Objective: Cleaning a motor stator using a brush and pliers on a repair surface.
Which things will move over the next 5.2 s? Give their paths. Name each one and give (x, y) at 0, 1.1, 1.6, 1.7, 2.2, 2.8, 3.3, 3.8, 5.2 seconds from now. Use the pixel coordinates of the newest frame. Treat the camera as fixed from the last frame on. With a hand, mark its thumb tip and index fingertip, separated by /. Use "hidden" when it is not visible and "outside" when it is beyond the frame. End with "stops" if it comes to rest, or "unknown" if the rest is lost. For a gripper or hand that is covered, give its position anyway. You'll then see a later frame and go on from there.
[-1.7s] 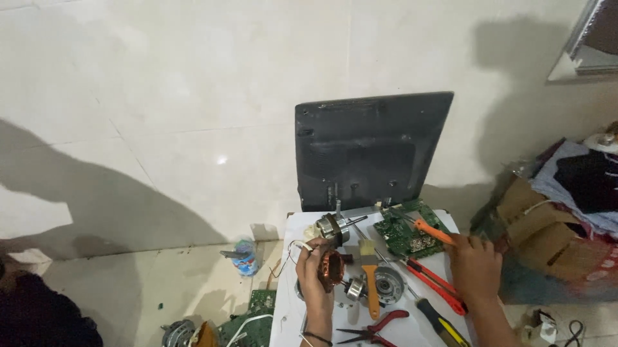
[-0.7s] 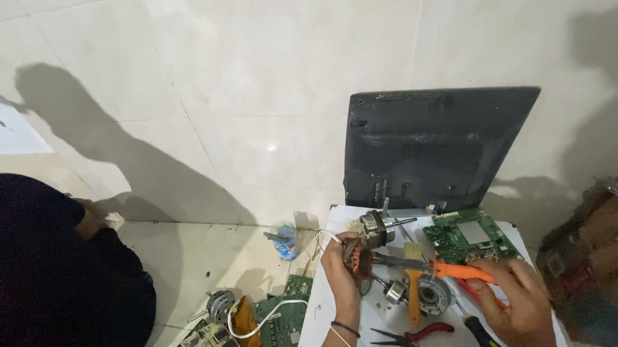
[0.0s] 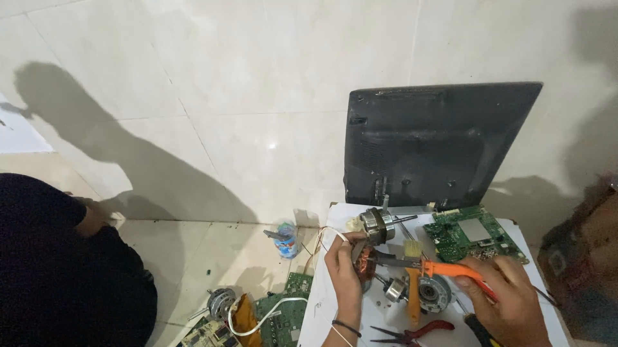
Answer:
right hand: (462, 282)/(466, 267) (463, 283)/(465, 266) (465, 283)/(467, 266) (467, 283)/(469, 267) (465, 284)/(467, 268) (461, 282)/(463, 270) (460, 279)/(459, 277) stops

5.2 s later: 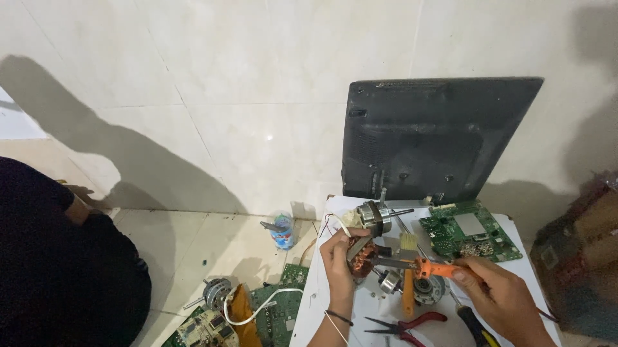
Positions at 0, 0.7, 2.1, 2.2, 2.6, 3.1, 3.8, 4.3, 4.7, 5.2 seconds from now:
orange-handled soldering iron: (426, 269) (427, 268) (419, 266) (419, 266) (419, 265) (431, 261) (499, 232) (507, 238) (510, 244) (507, 244)
right hand: (458, 274)/(457, 274) (458, 275)/(458, 275) (449, 282)/(452, 267) (446, 285)/(451, 267) (447, 289)/(451, 268) (458, 284)/(462, 266) (517, 259)/(524, 254) (528, 263)/(537, 255) (531, 266)/(541, 262) (528, 267)/(537, 264)

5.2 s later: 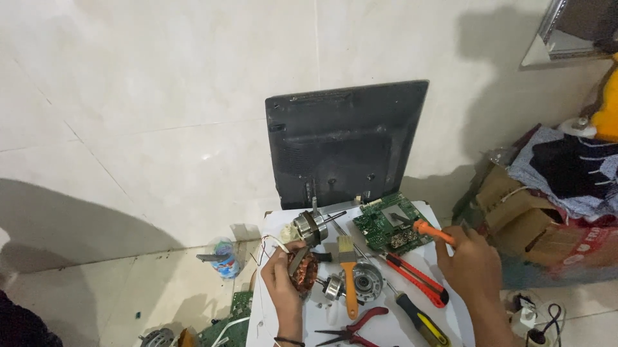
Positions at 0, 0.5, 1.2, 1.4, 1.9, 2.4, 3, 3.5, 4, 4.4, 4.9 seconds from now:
orange-handled paintbrush: (349, 275) (349, 275) (349, 275) (349, 275) (349, 275) (349, 275) (349, 275) (349, 275) (349, 275) (343, 276) (362, 262)
left hand: (283, 257)/(303, 245) (282, 256)/(302, 245) (281, 256)/(301, 246) (281, 256)/(300, 245) (281, 255)/(301, 246) (289, 256)/(307, 244) (294, 256)/(309, 248) (297, 258)/(314, 250) (289, 258)/(306, 247) (282, 256)/(304, 245) (275, 253)/(300, 243)
right hand: (442, 244)/(448, 240) (433, 240)/(438, 230) (437, 246)/(441, 233) (436, 245)/(441, 236) (433, 249)/(439, 235) (401, 248)/(408, 245) (332, 282)/(327, 261) (334, 292)/(322, 274) (362, 265)/(366, 260) (361, 295)/(337, 281) (370, 272)/(380, 259)

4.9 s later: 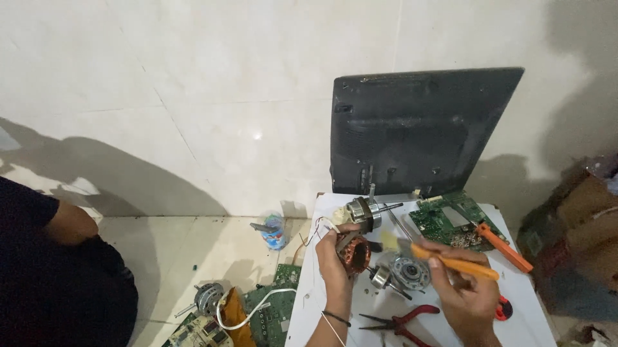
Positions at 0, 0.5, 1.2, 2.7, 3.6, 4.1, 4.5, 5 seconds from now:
copper-wound motor stator with white cable: (354, 253) (354, 251) (370, 256) (369, 257) (375, 260) (380, 260) (380, 261) (375, 256)
orange-handled paintbrush: (433, 256) (407, 272) (433, 250) (430, 250) (428, 252) (433, 246) (434, 246) (431, 258)
left hand: (331, 234)/(357, 227) (333, 234)/(356, 227) (359, 238)/(376, 238) (361, 239)/(375, 226) (367, 241)/(380, 227) (370, 240)/(380, 234) stops
right hand: (431, 269)/(446, 257) (404, 285)/(401, 270) (438, 262)/(433, 253) (453, 248)/(440, 244) (444, 250)/(435, 246) (442, 248)/(434, 246) (440, 249)/(430, 243) (447, 253)/(439, 245)

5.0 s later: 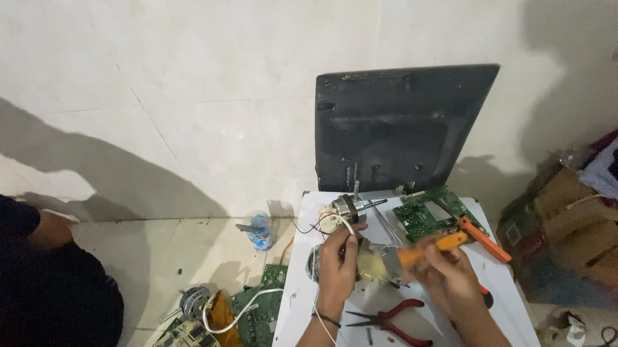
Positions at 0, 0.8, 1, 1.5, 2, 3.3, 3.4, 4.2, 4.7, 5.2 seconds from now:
copper-wound motor stator with white cable: (361, 254) (361, 256) (358, 258) (356, 262) (357, 262) (364, 248) (362, 245) (351, 243) (356, 244) (357, 244)
orange-handled paintbrush: (413, 254) (418, 245) (431, 252) (410, 280) (402, 289) (412, 225) (420, 212) (395, 219) (399, 217) (402, 208)
left hand: (354, 239)/(366, 230) (350, 236)/(363, 227) (346, 237)/(362, 227) (332, 231)/(368, 228) (334, 234)/(368, 231) (353, 238)/(362, 225) (351, 236)/(358, 225) (344, 238)/(351, 223) stops
right hand: (431, 248)/(424, 241) (438, 241)/(427, 236) (453, 235)/(434, 242) (394, 262)/(387, 261) (382, 269)/(375, 279) (411, 225)/(397, 216) (427, 211)/(408, 202) (399, 223)/(385, 216) (394, 223)/(387, 220) (400, 215)/(391, 206)

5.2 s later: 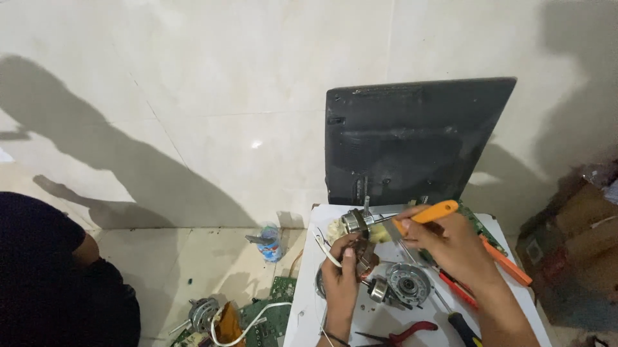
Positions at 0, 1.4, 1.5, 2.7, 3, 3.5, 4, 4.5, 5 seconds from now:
orange-handled paintbrush: (410, 222) (405, 230) (410, 223) (409, 238) (411, 245) (414, 231) (412, 224) (411, 228) (411, 234)
right hand: (409, 229)/(399, 220) (406, 235)/(396, 230) (403, 228)/(399, 225) (409, 244)/(397, 235) (415, 244)/(403, 240) (416, 233)/(401, 227) (408, 230)/(401, 229) (407, 233)/(401, 231) (412, 236)/(400, 226)

